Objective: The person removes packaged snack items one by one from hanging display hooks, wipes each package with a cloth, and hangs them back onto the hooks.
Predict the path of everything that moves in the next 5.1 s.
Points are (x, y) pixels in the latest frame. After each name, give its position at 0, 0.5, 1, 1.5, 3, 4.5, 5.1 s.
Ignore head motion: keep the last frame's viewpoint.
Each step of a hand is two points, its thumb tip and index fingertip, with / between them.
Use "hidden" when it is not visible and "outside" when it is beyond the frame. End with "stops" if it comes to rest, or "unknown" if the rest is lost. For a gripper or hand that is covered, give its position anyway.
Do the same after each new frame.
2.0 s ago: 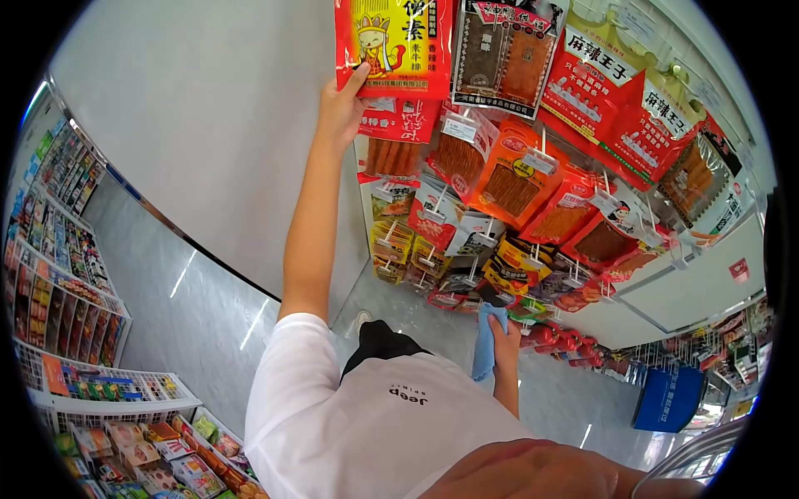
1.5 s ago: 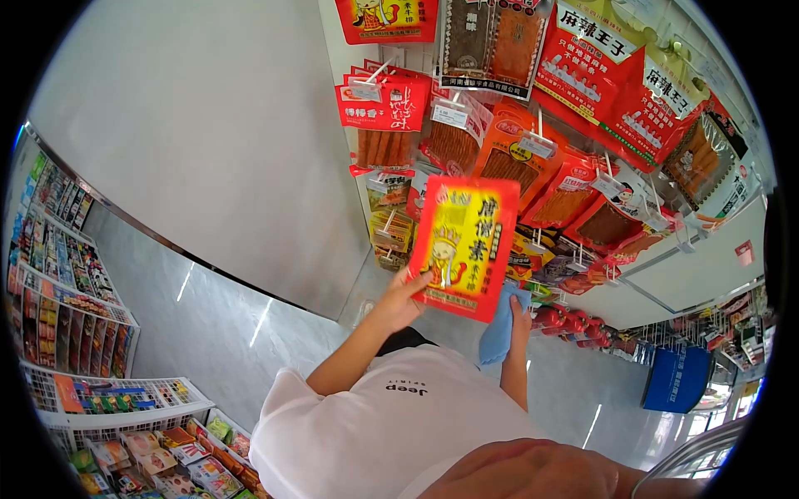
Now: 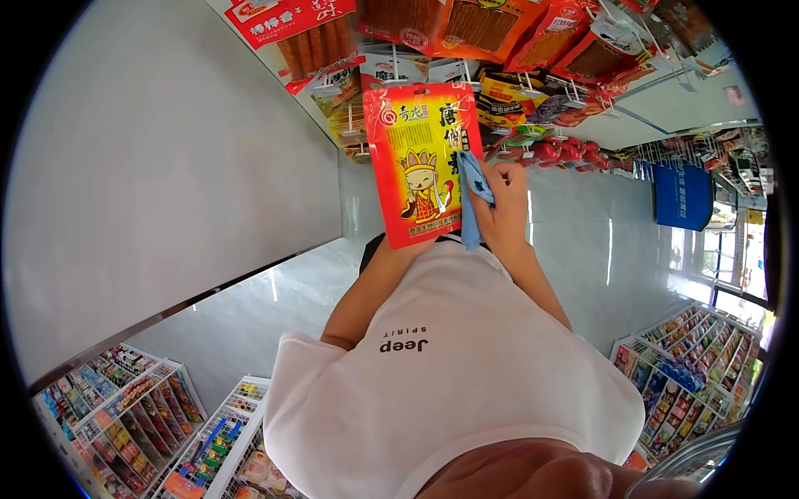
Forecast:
red and yellow snack packet: (424, 162) (430, 162) (436, 182) (445, 195) (413, 165) (451, 178) (431, 182)
blue cleaning cloth: (472, 193) (477, 180) (473, 195) (464, 177) (456, 204) (473, 224) (497, 218)
left hand: (408, 166)/(439, 155) (416, 169)/(449, 157) (391, 162)/(441, 151) (408, 170)/(455, 167) (400, 161)/(433, 146) (398, 169)/(418, 143) (380, 178)/(420, 165)
right hand: (474, 191)/(477, 161) (476, 176)/(484, 150) (474, 193)/(480, 167) (464, 173)/(467, 150) (455, 199)/(461, 174) (464, 191)/(466, 176) (497, 189)/(491, 181)

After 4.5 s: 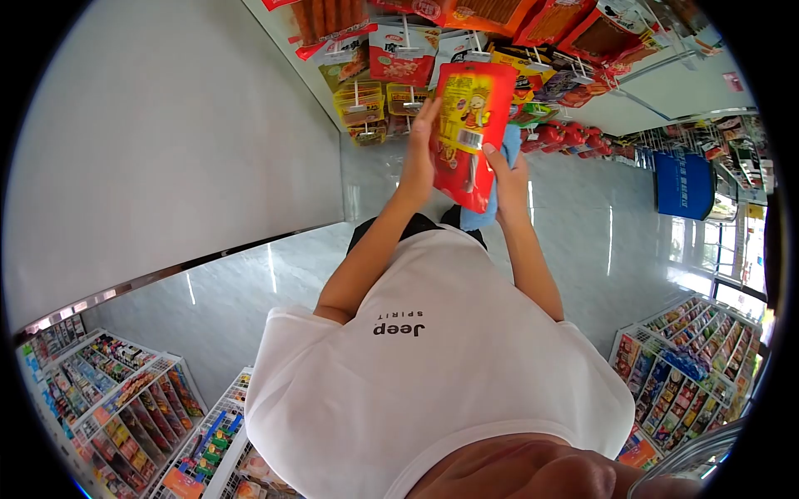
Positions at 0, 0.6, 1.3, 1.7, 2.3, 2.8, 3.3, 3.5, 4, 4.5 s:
red and yellow snack packet: (471, 133) (451, 136) (442, 141) (443, 144) (453, 162) (464, 169) (470, 177) (471, 177) (458, 145) (441, 144)
blue cleaning cloth: (494, 181) (517, 176) (477, 176) (487, 169) (499, 154) (498, 142) (464, 144) (470, 139) (423, 190) (496, 170)
left hand: (419, 121)/(436, 100) (399, 131)/(439, 120) (406, 141)/(450, 131) (402, 136)/(451, 125) (412, 137)/(461, 132) (428, 141)/(473, 141) (444, 140)/(488, 147) (446, 138)/(491, 146) (425, 132)/(466, 130) (407, 130)/(451, 118)
right hand: (486, 146)/(485, 133) (517, 145)/(508, 141) (476, 173)/(483, 148) (487, 160)/(496, 136) (499, 147)/(506, 120) (496, 128)/(503, 104) (462, 138)/(462, 111) (465, 131)/(470, 102) (429, 200)/(424, 166) (491, 164)/(502, 140)

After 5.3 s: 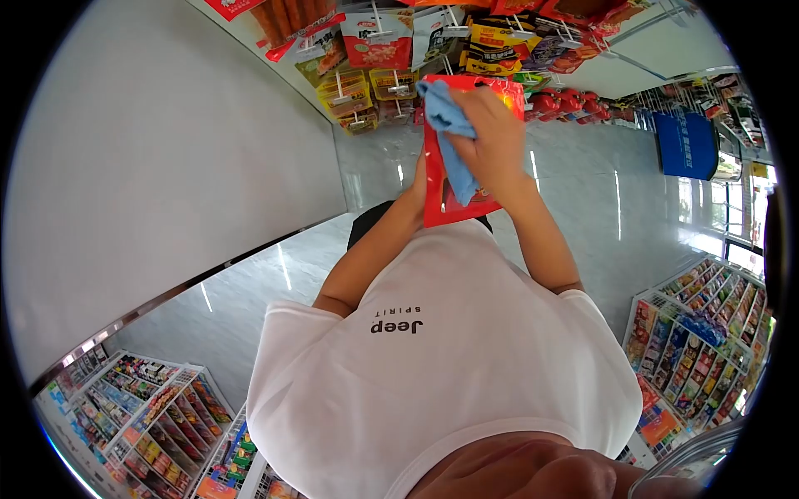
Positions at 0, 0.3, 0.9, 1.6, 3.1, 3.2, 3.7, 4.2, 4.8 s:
red and yellow snack packet: (468, 152) (463, 143) (470, 148) (425, 131) (454, 122) (461, 126) (436, 137) outside hidden
blue cleaning cloth: (449, 128) (516, 107) (494, 112) (465, 170) (484, 182) (491, 187) (499, 190) (524, 153) (528, 161)
left hand: (435, 127)/(473, 125) (428, 123)/(469, 120) (439, 123)/(477, 122) (383, 124)/(429, 107) (456, 127)/(421, 94) (461, 139)/(429, 99) (412, 152)/(389, 109) outside unknown
right hand: (447, 131)/(447, 91) (517, 90)/(527, 69) (490, 98)/(495, 73) (460, 165)/(458, 134) (477, 139)/(460, 128) (484, 134)/(453, 127) (469, 119)/(429, 116) (528, 118)/(514, 107) (533, 130)/(518, 115)

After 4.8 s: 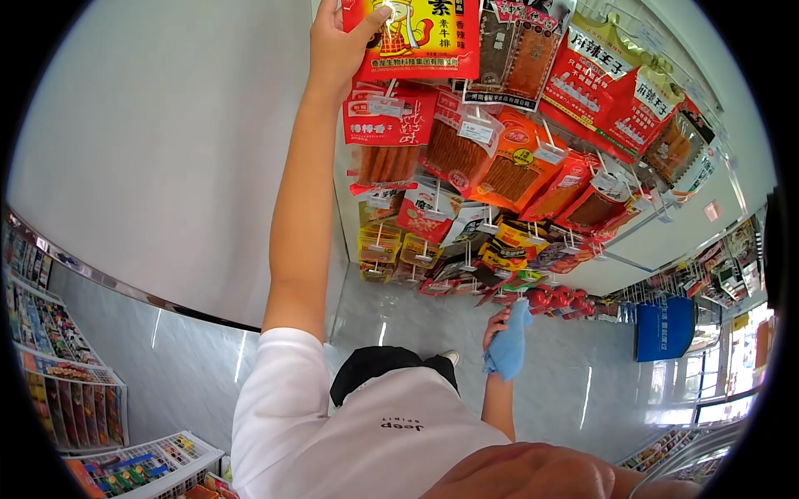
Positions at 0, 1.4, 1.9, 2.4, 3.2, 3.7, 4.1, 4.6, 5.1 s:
red and clear packet of snack sticks: (388, 141) (385, 144) (394, 146) (392, 162) (429, 290) (437, 293) (446, 299) (452, 304) (459, 312)
blue cleaning cloth: (509, 342) (497, 353) (496, 359) (487, 358) (490, 333) (476, 328) (481, 320) (499, 309) (505, 308)
left hand: (394, 11)/outside (373, 157)/(354, 149) (390, 174)/(378, 165) (383, 192)/(374, 178) (411, 316)/(423, 298) (428, 324)/(437, 296) (436, 342)/(447, 300) (431, 349)/(446, 309) (430, 355)/(448, 316)
right hand: (520, 319)/(512, 305) (506, 328)/(496, 322) (504, 335)/(494, 330) (495, 333)/(485, 331) (492, 316)/(494, 310) (476, 323)/(485, 306) (480, 318)/(490, 298) (500, 301)/(511, 284) (510, 300)/(518, 284)

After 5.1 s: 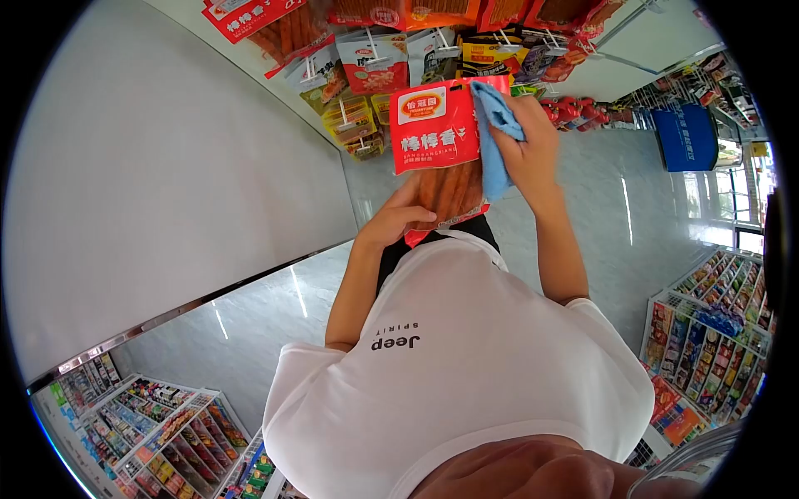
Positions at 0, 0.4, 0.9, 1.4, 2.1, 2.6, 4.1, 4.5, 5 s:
red and clear packet of snack sticks: (447, 155) (459, 157) (471, 155) (457, 138) (424, 129) (423, 129) (431, 115) (434, 119) (422, 120)
blue cleaning cloth: (494, 131) (489, 132) (467, 121) (444, 162) (458, 186) (469, 194) (466, 150) (488, 134) (471, 164)
left hand: (432, 218)/(437, 164) (444, 221)/(450, 166) (459, 213)/(464, 161) (416, 140)/(461, 138) (383, 138)/(424, 119) (381, 138)/(423, 119) (417, 147)/(442, 130) (416, 142)/(444, 132) (389, 137)/(430, 122)
right hand: (497, 120)/(498, 96) (486, 128)/(492, 96) (465, 122)/(464, 85) (450, 171)/(443, 141) (462, 193)/(456, 170) (469, 194)/(469, 173) (460, 148)/(464, 119) (485, 121)/(491, 96) (471, 173)/(475, 143)

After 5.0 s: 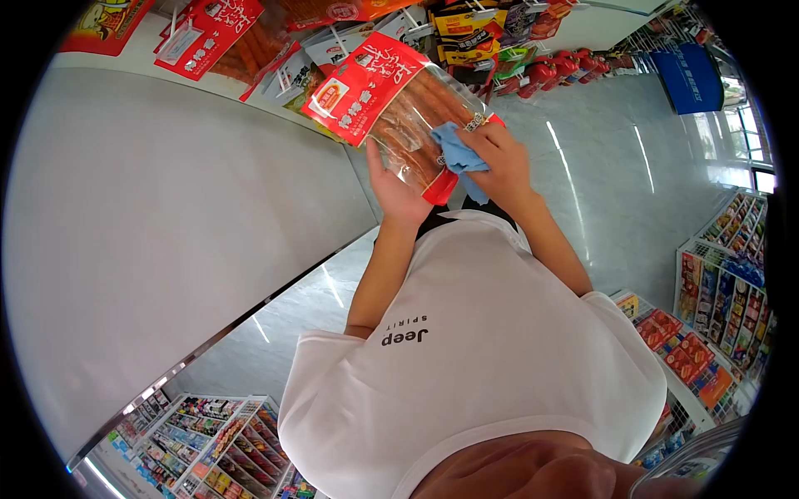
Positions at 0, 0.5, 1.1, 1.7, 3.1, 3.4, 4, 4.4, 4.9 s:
red and clear packet of snack sticks: (399, 115) (401, 118) (395, 115) (438, 107) (441, 127) (421, 124) (423, 123) (410, 118) (414, 116)
blue cleaning cloth: (459, 152) (520, 125) (512, 131) (482, 153) (498, 122) (494, 144) (496, 141) (483, 171) (479, 184)
left hand: (369, 140)/(409, 115) (366, 145)/(408, 116) (363, 148)/(401, 121) (412, 150)/(429, 117) (430, 157)/(428, 134) (414, 155)/(413, 130) (405, 151)/(416, 133) (397, 140)/(416, 126) (407, 140)/(414, 118)
right hand: (462, 161)/(459, 130) (520, 116)/(528, 93) (509, 125)/(511, 104) (481, 129)/(478, 122) (497, 119)/(498, 94) (490, 144)/(491, 120) (492, 142)/(493, 115) (489, 182)/(481, 155) (487, 196)/(475, 172)

